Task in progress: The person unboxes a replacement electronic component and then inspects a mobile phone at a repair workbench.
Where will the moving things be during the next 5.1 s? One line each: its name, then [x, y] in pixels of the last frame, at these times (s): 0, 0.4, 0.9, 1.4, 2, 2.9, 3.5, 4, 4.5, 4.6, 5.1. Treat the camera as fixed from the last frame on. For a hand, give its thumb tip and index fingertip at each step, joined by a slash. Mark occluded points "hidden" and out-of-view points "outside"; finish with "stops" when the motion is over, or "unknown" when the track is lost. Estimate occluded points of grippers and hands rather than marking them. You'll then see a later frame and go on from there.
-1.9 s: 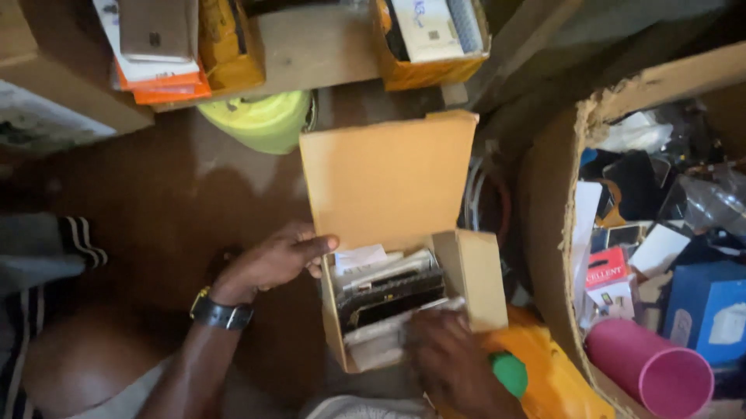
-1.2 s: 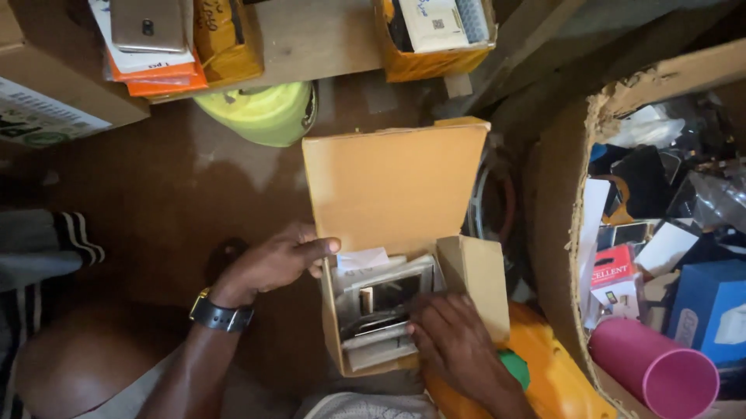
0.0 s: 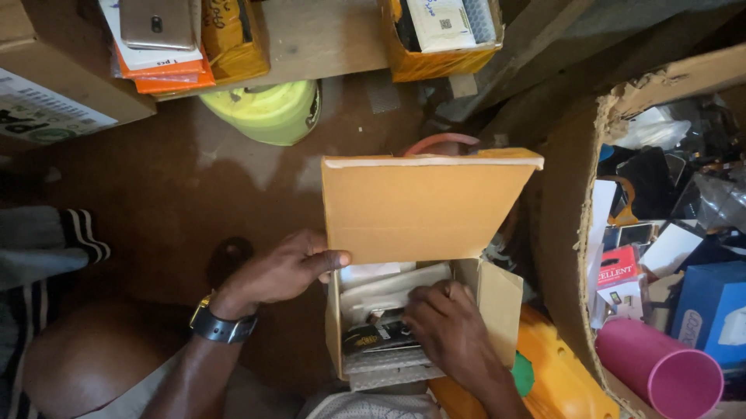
yellow-taped cardboard parts box: [411, 282] [412, 285] [412, 281] [409, 276] [408, 266] [409, 266] [406, 268] [406, 267] stops
white wrapped packet marked LCD: hidden [386, 330] [388, 317] [390, 310] [402, 283] [425, 303] [447, 274] [453, 275] [453, 330] stops
left hand: [349, 257]/[331, 279] [350, 259]/[354, 273] [349, 257]/[324, 276] [348, 252]/[325, 272] [346, 245]/[331, 268] [347, 248]/[331, 273] [347, 249]/[325, 271] [347, 246]/[330, 270] [346, 246]/[334, 267] [346, 246]/[338, 265] [345, 247]/[323, 268]
right hand: [406, 313]/[408, 313] [408, 349]/[412, 347] [428, 332]/[409, 316] [415, 321]/[404, 300] [438, 284]/[422, 288] [444, 297]/[431, 281] [453, 274]/[454, 256] [445, 287]/[448, 258] [463, 327]/[457, 335] [465, 338]/[458, 340] [465, 333]/[464, 334]

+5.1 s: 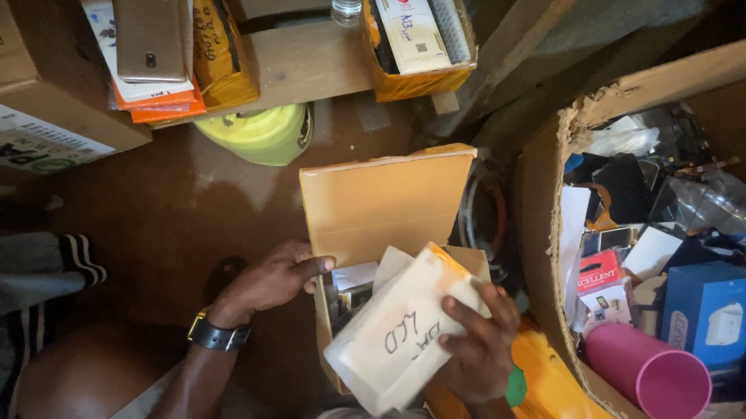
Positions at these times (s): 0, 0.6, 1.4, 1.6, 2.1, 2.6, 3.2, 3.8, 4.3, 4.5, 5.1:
yellow-taped cardboard parts box: [390, 274] [394, 278] [396, 282] [398, 288] [404, 294] [404, 296] [401, 294] stops
white wrapped packet marked LCD: [403, 329] [386, 352] [365, 364] stops
phone screen in plain white foam sleeve: hidden hidden hidden [364, 336] [364, 336] [364, 336] [367, 336] [363, 313] [367, 317] [374, 307] [403, 300]
left hand: [334, 261]/[313, 283] [334, 261]/[312, 286] [334, 268]/[321, 290] [338, 272]/[322, 292] [342, 278]/[311, 292] [343, 279]/[306, 289] [342, 278]/[306, 291] [340, 279]/[307, 290] [342, 279]/[319, 294] [340, 278]/[307, 289] [338, 276]/[327, 294]
right hand: [448, 340]/[448, 342] [441, 351]/[427, 343] [380, 319]/[385, 316] [380, 339]/[398, 344] [395, 326]/[391, 281] [405, 306]/[402, 285] [402, 334]/[393, 315] [401, 322]/[397, 316] [412, 319]/[391, 298] [418, 309]/[401, 300] [424, 317]/[424, 284]

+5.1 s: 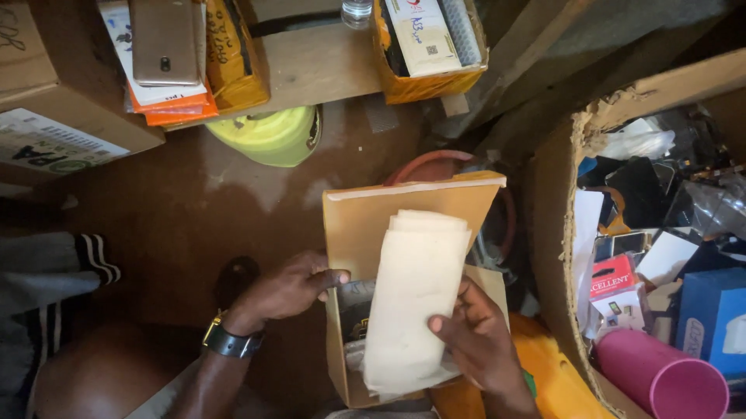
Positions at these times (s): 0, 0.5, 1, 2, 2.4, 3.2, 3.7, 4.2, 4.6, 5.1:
yellow-taped cardboard parts box: [410, 291] [409, 289] [410, 289] [407, 287] [406, 287] [398, 285] [389, 276] stops
phone screen in plain white foam sleeve: [414, 303] [408, 330] [423, 315] [430, 307] [445, 292] [445, 287] [413, 271] [394, 271] [405, 282] [410, 273]
left hand: [348, 277]/[338, 295] [349, 277]/[321, 297] [348, 277]/[332, 296] [347, 275]/[336, 292] [347, 275]/[335, 296] [344, 271]/[343, 290] [336, 258]/[341, 264] [387, 306]/[394, 276] [363, 284]/[377, 279] [382, 290]/[389, 284]
right hand: [434, 320]/[435, 286] [437, 335]/[439, 310] [447, 320]/[417, 284] [443, 319]/[403, 302] [458, 318]/[394, 303] [461, 328]/[395, 294] [426, 291]/[380, 274] [407, 292]/[380, 272] [448, 307]/[414, 280] [421, 307]/[419, 292]

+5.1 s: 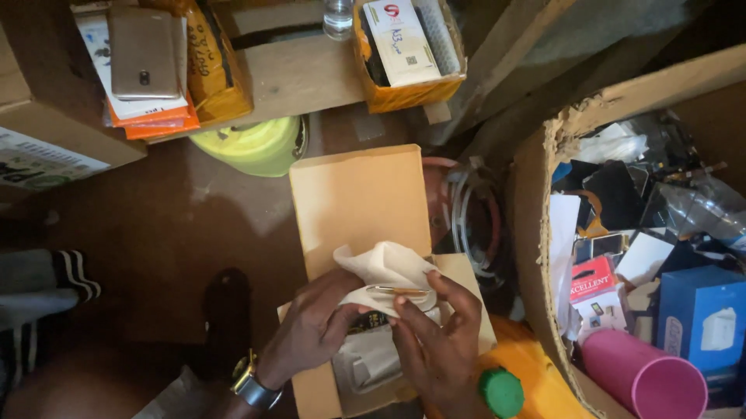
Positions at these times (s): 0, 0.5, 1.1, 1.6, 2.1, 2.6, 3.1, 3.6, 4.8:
yellow-taped cardboard parts box: [375, 285] [375, 285] [375, 285] [372, 284] [374, 283] [379, 293] [391, 319] [376, 336] [306, 78]
phone screen in plain white foam sleeve: [388, 282] [386, 279] [415, 284] [370, 300] [359, 300] [373, 299] hidden hidden hidden
left hand: [361, 300]/[369, 293] [358, 298]/[370, 290] [357, 293]/[342, 267] [315, 259]/[301, 248] [315, 264]/[293, 272] [309, 266]/[302, 272] [310, 290]/[323, 295] [311, 309]/[323, 294] [260, 227]/[260, 217]
right hand: [402, 316]/[399, 301] [399, 314]/[400, 297] [447, 299]/[470, 285] [395, 306]/[428, 261] [369, 316]/[376, 291] [477, 311]/[474, 285] [444, 297]/[452, 282] [429, 321]/[426, 279] [325, 101]/[356, 118]

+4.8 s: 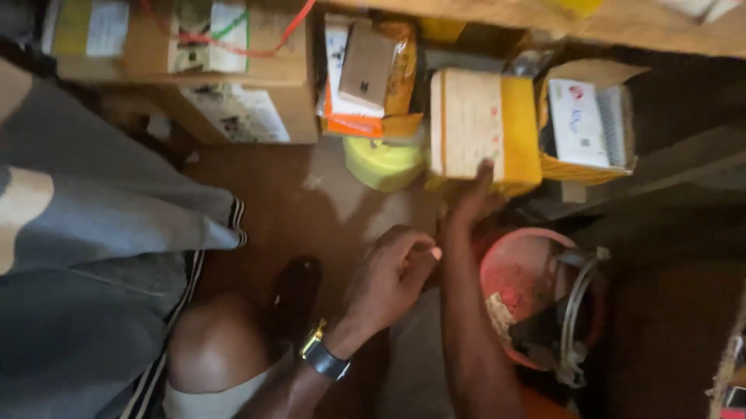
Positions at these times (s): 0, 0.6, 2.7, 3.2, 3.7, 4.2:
yellow-taped cardboard parts box: [483, 130] [470, 91] hidden hidden hidden hidden
left hand: [437, 253]/[436, 243] [452, 264]/[447, 270] unknown
right hand: [493, 155]/[502, 176] [414, 164]/[409, 159] unknown

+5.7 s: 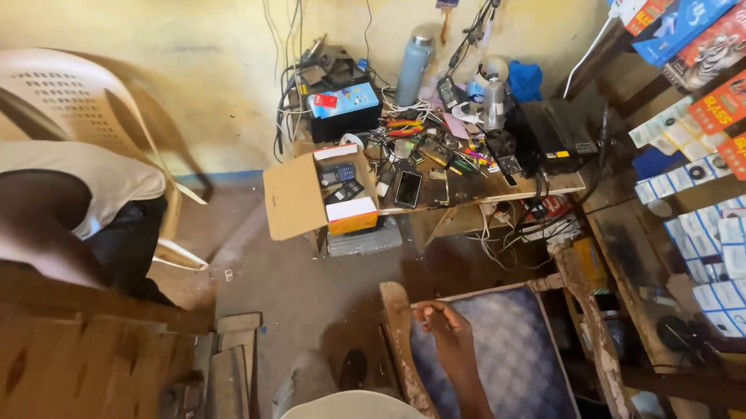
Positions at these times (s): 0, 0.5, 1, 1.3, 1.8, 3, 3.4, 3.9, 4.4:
clear phone touch glass panel: [435, 151] [435, 151] [435, 151] [435, 151] [435, 151] [435, 151] [432, 153] [461, 197] [476, 206]
right hand: [428, 309]/[418, 308] [414, 237]/[407, 239] [372, 186]/[370, 190] [366, 192]/[372, 199] [383, 186]/[383, 188] [436, 161]/[435, 150] [429, 161]/[436, 146] [464, 189]/[458, 188] [484, 195]/[468, 193]

